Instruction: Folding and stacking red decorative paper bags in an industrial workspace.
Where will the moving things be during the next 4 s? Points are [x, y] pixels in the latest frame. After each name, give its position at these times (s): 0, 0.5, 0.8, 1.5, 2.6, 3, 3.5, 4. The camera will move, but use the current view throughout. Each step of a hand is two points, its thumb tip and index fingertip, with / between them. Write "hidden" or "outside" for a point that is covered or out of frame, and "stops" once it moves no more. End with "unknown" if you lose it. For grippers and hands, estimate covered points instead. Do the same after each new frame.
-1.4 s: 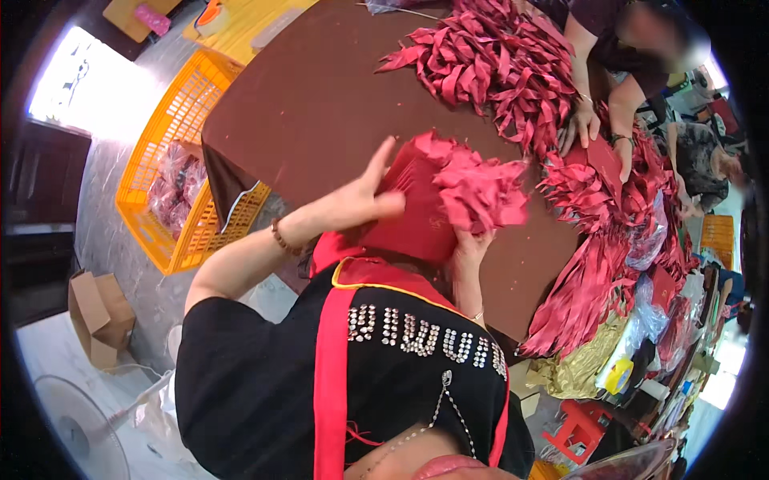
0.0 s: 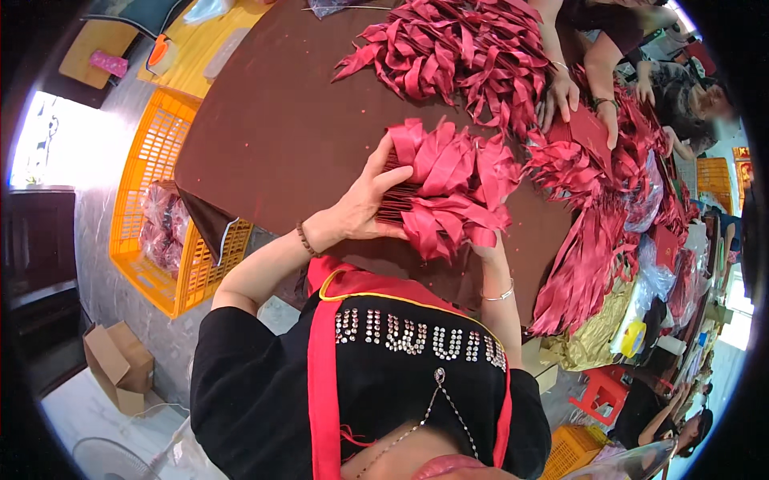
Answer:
stack of red paper bags with ribbon handles: [442, 194] [440, 199] [442, 195] [441, 190] [452, 186] [441, 184] [442, 184] [436, 179]
left hand: [407, 238]/[410, 165] [407, 216]/[386, 142] [410, 222]/[395, 145] [354, 163]/[397, 142] [434, 199]/[438, 187] [380, 204]/[411, 107] [413, 203]/[409, 138] [405, 184]/[398, 150]
right hand: [450, 223]/[477, 182] [451, 224]/[496, 178] [482, 214]/[460, 179] [467, 227]/[460, 194] [441, 216]/[452, 184] [453, 212]/[452, 176] [454, 202]/[457, 174] [463, 204]/[464, 187]

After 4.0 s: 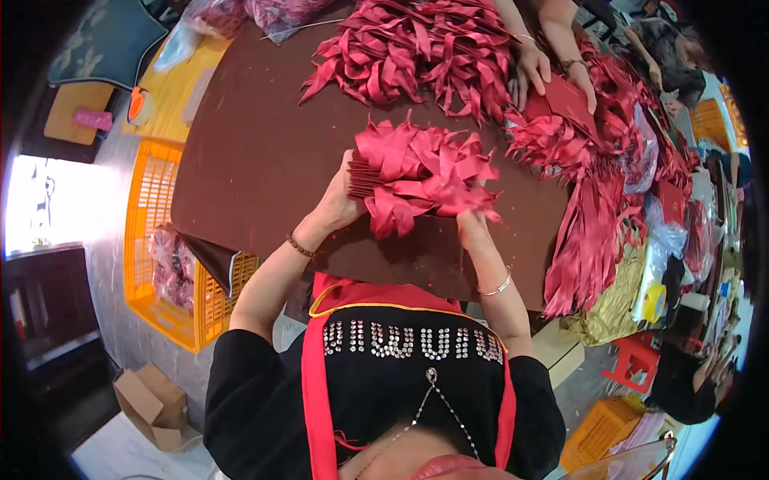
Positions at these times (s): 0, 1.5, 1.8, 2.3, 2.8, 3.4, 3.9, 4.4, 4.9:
stack of red paper bags with ribbon handles: [418, 180] [416, 169] [416, 165] [419, 160] [415, 158] [411, 140] [381, 115] [399, 168] [404, 174]
left hand: [387, 191]/[374, 158] [386, 188]/[367, 161] [387, 180]/[370, 146] [385, 174]/[374, 150] [393, 187]/[373, 137] [390, 166]/[364, 131] [352, 123]/[359, 84] [375, 177]/[377, 147] [374, 187]/[379, 152]
right hand: [450, 199]/[449, 182] [473, 161]/[465, 138] [490, 181]/[465, 141] [425, 190]/[446, 152] [420, 190]/[430, 155] [424, 158]/[425, 138] [306, 235]/[293, 218] [409, 187]/[398, 131] [414, 196]/[427, 123]

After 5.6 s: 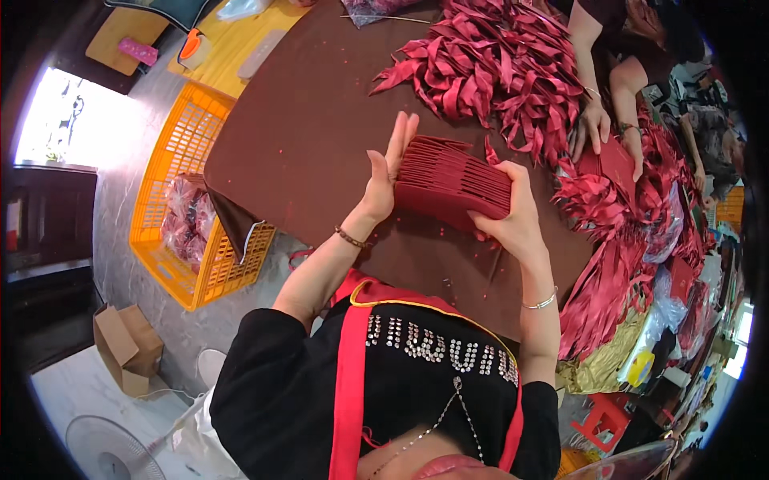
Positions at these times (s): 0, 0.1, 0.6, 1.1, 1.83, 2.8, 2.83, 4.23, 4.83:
stack of red paper bags with ribbon handles: [453, 184] [452, 182] [456, 182] [458, 186] [449, 181] [453, 193] [453, 192] [471, 188] [474, 199]
left hand: [365, 153]/[405, 114] [366, 151]/[404, 114] [434, 196]/[430, 143] [440, 203]/[431, 139] [428, 209]/[417, 130] [470, 185]/[485, 189] [470, 186]/[486, 189] [448, 212]/[502, 147] [444, 200]/[475, 165]
right hand: [479, 209]/[496, 171] [477, 209]/[495, 169] [474, 207]/[497, 165] [464, 221]/[502, 159] [460, 208]/[495, 161] [457, 208]/[491, 154] [457, 208]/[491, 154] [459, 208]/[490, 164] [536, 200]/[526, 173]

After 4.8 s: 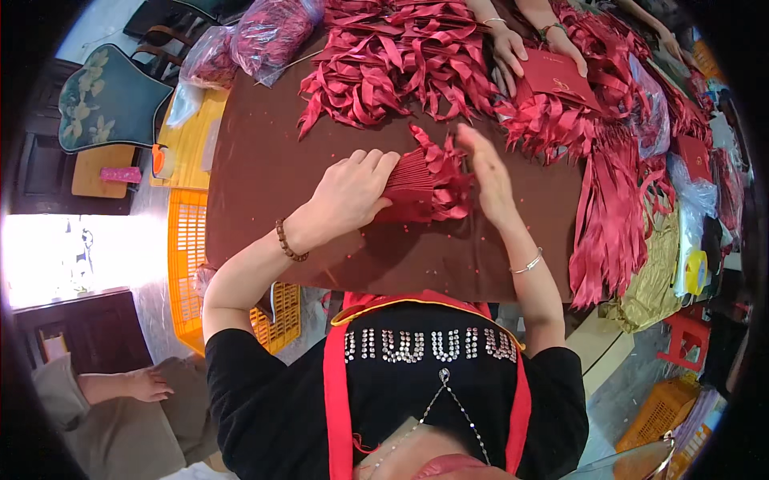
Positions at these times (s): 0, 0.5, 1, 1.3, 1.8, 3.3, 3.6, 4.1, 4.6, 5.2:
stack of red paper bags with ribbon handles: [411, 187] [417, 178] [423, 179] [404, 190] [416, 187] [563, 62] [565, 71] [558, 75] [563, 78] [558, 66]
stack of red paper bags with ribbon handles: [356, 72] [356, 72] [356, 72] [356, 72] [356, 72] [356, 72] [356, 72] [356, 72] [356, 72] [376, 68]
left hand: [386, 201]/[393, 157] [383, 191]/[392, 151] [383, 189]/[393, 156] [379, 192]/[389, 157] [391, 193]/[404, 160] [540, 44]/[538, 46] [544, 54]/[538, 52] [542, 63]/[505, 48] [547, 66]/[524, 47] [375, 22]/[355, 18]
right hand: [474, 158]/[458, 137] [398, 238]/[399, 223] [391, 242]/[394, 216] [398, 205]/[397, 148] [409, 216]/[424, 143] [582, 57]/[569, 61] [588, 62]/[588, 55] [580, 71]/[586, 53] [581, 75]/[575, 74] [466, 120]/[466, 101]

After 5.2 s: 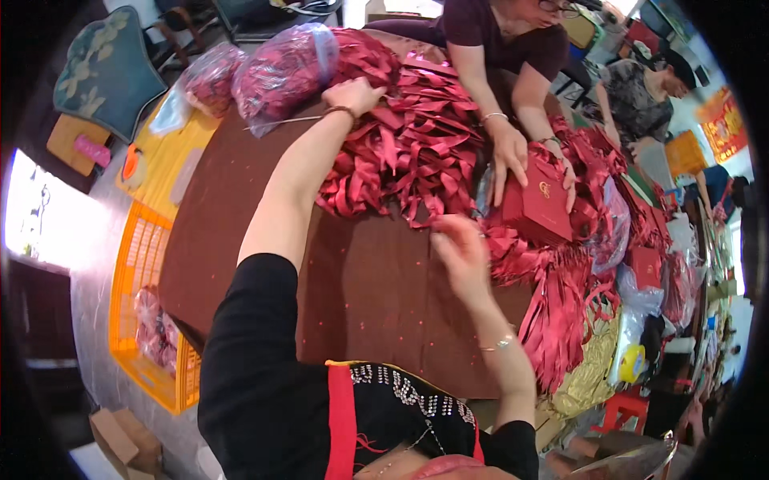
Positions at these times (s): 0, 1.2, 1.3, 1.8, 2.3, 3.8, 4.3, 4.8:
stack of red paper bags with ribbon handles: [358, 150] [297, 204] [292, 205] [318, 209] [343, 245] [324, 231] [334, 232] [314, 252]
left hand: [370, 100]/[352, 88] [277, 218]/[278, 198] [272, 214]/[279, 202] [293, 233]/[294, 212] [324, 248]/[354, 199] [247, 190]/[277, 171] [270, 243]/[256, 195] [292, 274]/[284, 220]
right hand: [436, 236]/[440, 216] [311, 230]/[316, 228] [319, 225]/[329, 220] [323, 260]/[360, 234] [448, 254]/[444, 225] [343, 275]/[398, 209] [360, 270]/[417, 210] [353, 265]/[375, 215]

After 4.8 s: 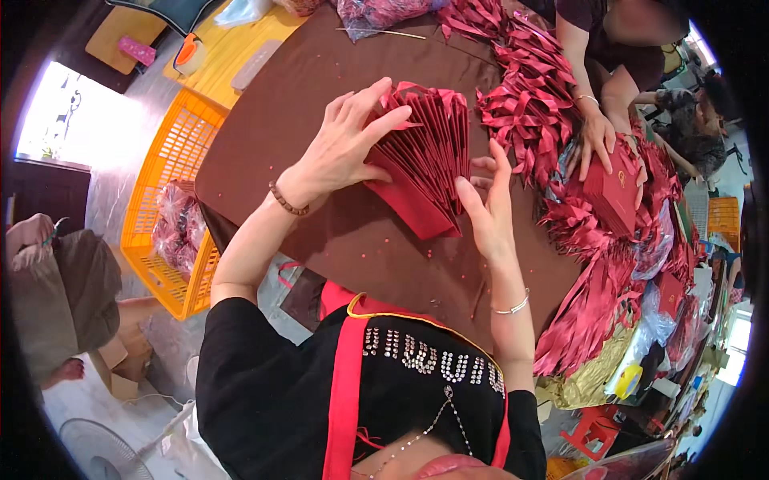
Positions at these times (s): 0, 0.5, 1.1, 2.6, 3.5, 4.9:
left hand: [383, 176]/[407, 114] [380, 188]/[386, 161] [398, 200]/[396, 194] [375, 157]/[398, 145] [357, 155]/[392, 138] [377, 148]/[454, 127]
right hand: [458, 184]/[489, 144] [429, 168]/[461, 119] [436, 161]/[461, 119] [436, 163]/[456, 120] [436, 160]/[454, 116] [450, 231]/[468, 146]

